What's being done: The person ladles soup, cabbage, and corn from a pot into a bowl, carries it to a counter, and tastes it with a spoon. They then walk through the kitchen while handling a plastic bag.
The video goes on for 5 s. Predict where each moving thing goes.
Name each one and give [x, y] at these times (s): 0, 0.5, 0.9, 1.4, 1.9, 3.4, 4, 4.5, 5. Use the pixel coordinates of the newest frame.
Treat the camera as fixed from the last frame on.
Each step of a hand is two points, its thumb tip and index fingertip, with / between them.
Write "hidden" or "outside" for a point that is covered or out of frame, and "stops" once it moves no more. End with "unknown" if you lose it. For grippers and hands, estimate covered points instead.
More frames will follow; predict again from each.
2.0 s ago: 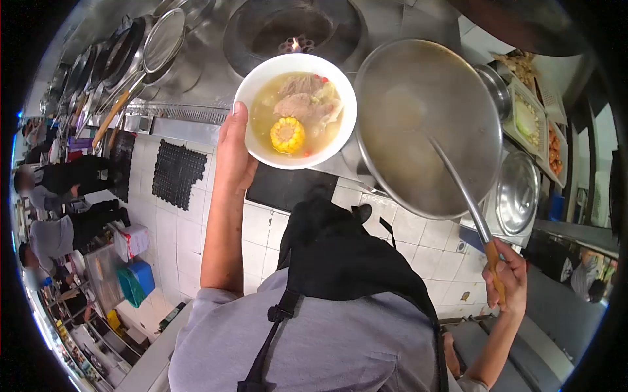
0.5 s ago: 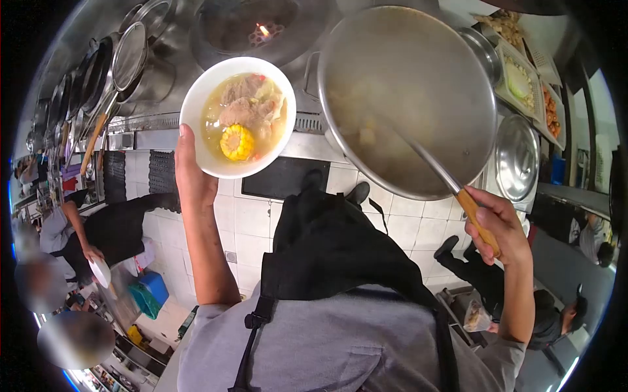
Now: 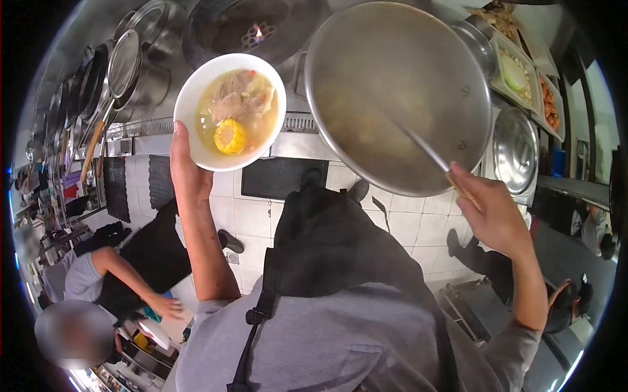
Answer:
white bowl of soup: [231, 112] [233, 119] [235, 112] [239, 111] [238, 109] [238, 114] [240, 106] [262, 83] [263, 80]
long steel ladle with wooden handle: [420, 143] [416, 169] [409, 158] [407, 165] [428, 150] [422, 155] [438, 201] [452, 170] [484, 156]
left hand: [178, 122]/[201, 110] [182, 127]/[203, 115] [182, 119]/[202, 110] [185, 118]/[207, 107] [182, 116]/[204, 106] [183, 121]/[205, 112] [174, 108]/[202, 95] [194, 70]/[227, 58] [196, 68]/[228, 57]
right hand: [463, 202]/[459, 165] [469, 214]/[455, 189] [483, 228]/[458, 207] [475, 256]/[460, 218] [478, 251]/[482, 211] [489, 240]/[479, 208] [476, 324]/[481, 279] [468, 385]/[485, 316] [467, 355]/[498, 311]

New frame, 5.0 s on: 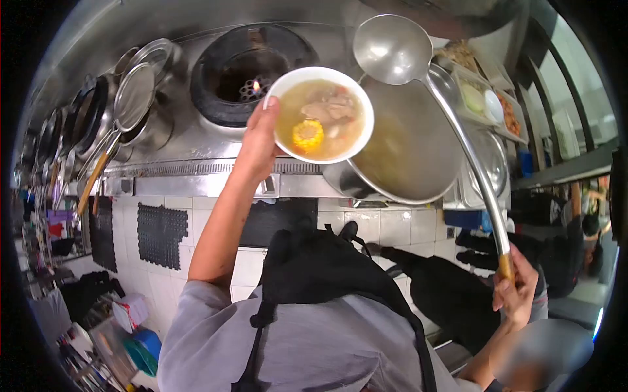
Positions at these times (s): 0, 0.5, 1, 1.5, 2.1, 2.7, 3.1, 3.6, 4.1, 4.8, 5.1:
white bowl of soup: [319, 115] [285, 129] [277, 141] [294, 131] [294, 158] [249, 272] [185, 314] [136, 317] [109, 306] [82, 265] [81, 253]
long steel ladle with wooden handle: [465, 147] [432, 162] [424, 168] [439, 170] [435, 186] [420, 182] [406, 242] hidden hidden hidden hidden
left hand: [272, 97]/[285, 95] [237, 117]/[254, 114] [230, 133]/[244, 128] [246, 120]/[258, 115] [247, 164]/[260, 150] [207, 292]/[218, 272] [160, 325]/[164, 310] [125, 331]/[126, 320] [104, 321]/[109, 314] [78, 282]/[84, 274] [75, 270]/[80, 262]
right hand: [502, 278]/[508, 244] [465, 219]/[465, 197] [466, 215]/[458, 201] [504, 292]/[486, 260] [475, 293]/[483, 263] [460, 212]/[465, 196] [358, 258]/[366, 245] [175, 251]/[175, 240] [92, 141]/[93, 140] [108, 162]/[112, 154] [107, 157]/[109, 153]

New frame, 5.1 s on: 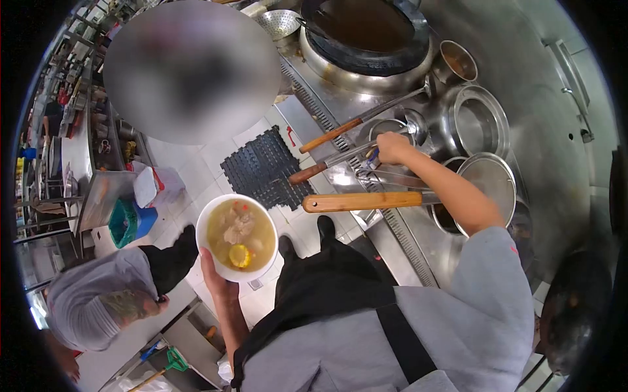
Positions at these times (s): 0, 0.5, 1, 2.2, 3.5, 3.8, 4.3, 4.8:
white bowl of soup: [237, 237] [223, 194] [157, 141] [81, 173] stops
metal spoon: hidden [428, 137] hidden [129, 87] [75, 156] stops
left hand: [202, 249]/[214, 231] [184, 199]/[199, 188] [129, 145]/[140, 134] [77, 187]/[80, 185] [87, 187]/[86, 197] stops
right hand: [385, 156]/[386, 150] [439, 134]/[436, 142] [483, 134]/[475, 139] [127, 73]/[130, 75] [71, 145]/[74, 148] stops

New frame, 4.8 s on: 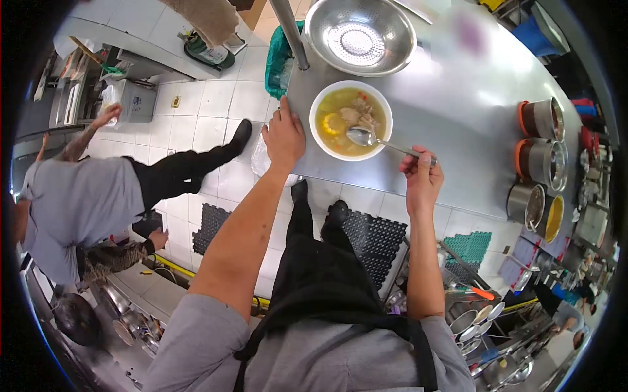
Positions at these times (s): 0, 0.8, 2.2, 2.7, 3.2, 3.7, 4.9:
metal spoon: [390, 145] [394, 143] [391, 143] [417, 147] [483, 271] [480, 390] [390, 147]
right hand: [428, 154]/[415, 148] [432, 149]/[419, 145] [431, 149]/[418, 145] [485, 155]/[464, 148] [606, 235]/[585, 240] unknown

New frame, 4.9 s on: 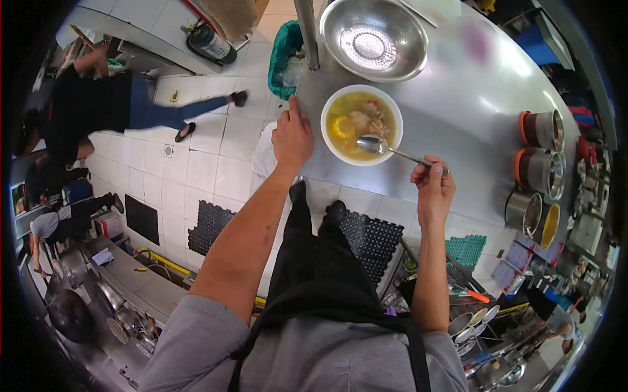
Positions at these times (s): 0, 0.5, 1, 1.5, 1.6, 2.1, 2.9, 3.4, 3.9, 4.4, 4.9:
metal spoon: [400, 154] [398, 152] [413, 153] [468, 200] [486, 230] [489, 368] [408, 162] [385, 160] [382, 160] [380, 160] [389, 156]
right hand: [439, 164]/[427, 158] [436, 160]/[424, 155] [464, 160]/[447, 155] [560, 198]/[538, 188] [580, 214]/[561, 211] unknown

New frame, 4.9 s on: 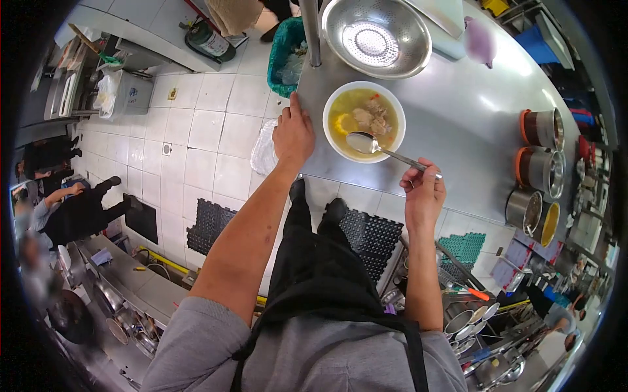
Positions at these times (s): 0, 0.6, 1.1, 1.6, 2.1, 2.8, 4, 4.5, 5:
white bowl of soup: [364, 122] [364, 122] [364, 122] [364, 122] [364, 122] [367, 122] [360, 192] [369, 162] [374, 146]
metal spoon: [391, 154] [476, 199] [492, 356] [494, 361] [415, 245] [345, 278] [311, 296] [320, 275] [327, 265]
left hand: [306, 114]/[293, 96] [306, 114]/[294, 96] [306, 113]/[293, 94] [306, 114]/[294, 96] [308, 121]/[304, 102] [341, 127]/[351, 123] [340, 200]/[345, 191] [351, 170]/[356, 166] [357, 155]/[361, 150]
right hand: [435, 167]/[421, 161] [556, 214]/[538, 201] unknown

